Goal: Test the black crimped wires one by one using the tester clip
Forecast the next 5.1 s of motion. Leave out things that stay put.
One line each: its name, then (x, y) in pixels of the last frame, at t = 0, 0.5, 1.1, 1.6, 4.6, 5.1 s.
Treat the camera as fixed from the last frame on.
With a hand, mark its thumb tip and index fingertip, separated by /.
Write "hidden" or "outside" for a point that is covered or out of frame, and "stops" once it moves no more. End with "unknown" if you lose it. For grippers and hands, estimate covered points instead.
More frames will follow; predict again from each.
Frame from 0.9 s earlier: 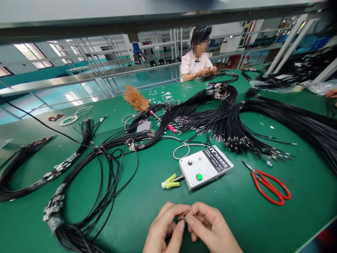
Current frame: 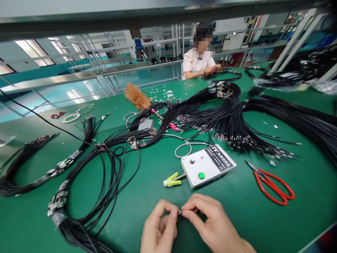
black crimped wire: (179, 212) (176, 213) (159, 187) (161, 185) hidden hidden
black crimped wire: hidden hidden hidden hidden (191, 220) (190, 211)
left hand: (178, 208)/(176, 219) (175, 207)/(174, 220) (161, 181)/(158, 190) (163, 180)/(160, 189) unknown
right hand: (185, 208)/(185, 217) (182, 205)/(181, 212) (176, 178)/(177, 182) (175, 181)/(175, 180) (198, 203)/(194, 207) (202, 206)/(196, 211)

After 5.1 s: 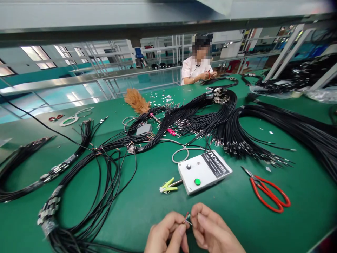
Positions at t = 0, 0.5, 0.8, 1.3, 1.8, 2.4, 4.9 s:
black crimped wire: (185, 220) (182, 224) (176, 221) (155, 207) (156, 192) (158, 191) hidden
right hand: (197, 214)/(191, 219) (183, 220)/(186, 229) (187, 220)/(185, 218) (174, 201)/(175, 195) (174, 185)/(176, 188) (206, 196)/(202, 195) (223, 234)/(218, 231)

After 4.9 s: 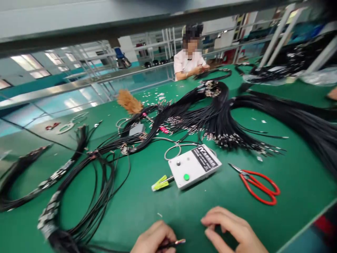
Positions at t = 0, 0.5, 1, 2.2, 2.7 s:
black crimped wire: hidden (166, 221) (160, 219) (144, 203) (147, 191)
right hand: (210, 225)/(205, 223) (172, 228)/(170, 226) (160, 219)/(166, 230) (163, 190)/(161, 184) (164, 183)/(165, 185)

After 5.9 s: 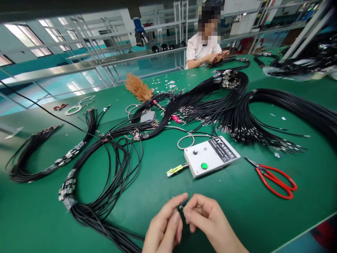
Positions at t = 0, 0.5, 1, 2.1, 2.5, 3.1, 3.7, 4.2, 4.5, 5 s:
black crimped wire: (180, 207) (176, 209) (176, 205) (162, 176) (164, 176) (164, 176) (84, 151) hidden hidden hidden
left hand: (179, 210)/(184, 196) (175, 203)/(174, 209) (177, 203)/(175, 213) (164, 171)/(161, 178) (167, 170)/(164, 176) (166, 171)/(162, 176) (92, 148)/(79, 148) unknown
right hand: (181, 209)/(189, 219) (184, 210)/(186, 220) (181, 205)/(184, 215) (180, 166)/(180, 172) (178, 169)/(179, 171) (211, 178)/(207, 182) (216, 205)/(208, 198) (209, 217)/(201, 212) (206, 220)/(197, 218) (198, 213)/(196, 217)

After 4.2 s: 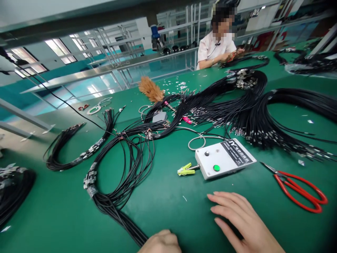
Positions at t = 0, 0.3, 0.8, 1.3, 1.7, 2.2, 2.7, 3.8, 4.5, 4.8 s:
black crimped wire: hidden hidden (198, 217) (195, 206) (192, 201) (187, 200) (187, 199) (174, 176) (175, 173) (175, 173)
right hand: (220, 218)/(212, 213) (217, 221)/(208, 218) (209, 213)/(207, 216) (204, 197)/(200, 203) (199, 200)/(195, 198) (189, 199)/(195, 209) (194, 201)/(196, 210) (189, 168)/(191, 171) (190, 171)/(190, 165) (228, 182)/(222, 177)

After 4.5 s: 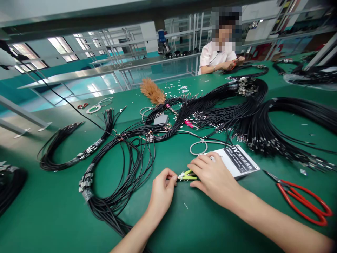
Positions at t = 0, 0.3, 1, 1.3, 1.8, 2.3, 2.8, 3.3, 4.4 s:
black crimped wire: (176, 179) (177, 178) (133, 164) (161, 156) stops
black crimped wire: hidden hidden hidden hidden (200, 235) (199, 228) (199, 229) (199, 228) (193, 223)
left hand: (178, 175)/(177, 181) (178, 175)/(177, 181) (127, 145)/(129, 151) (156, 222)/(153, 218) (192, 236)/(200, 242) (198, 226)/(200, 237) (198, 228)/(202, 238) (203, 226)/(200, 239) (208, 223)/(206, 219)
right hand: (192, 177)/(193, 171) (234, 190)/(227, 185) (231, 219)/(225, 213) (228, 237)/(221, 228) (219, 238)/(211, 230) (213, 219)/(212, 229) (218, 219)/(214, 228) (207, 222)/(207, 232) (196, 220)/(202, 229)

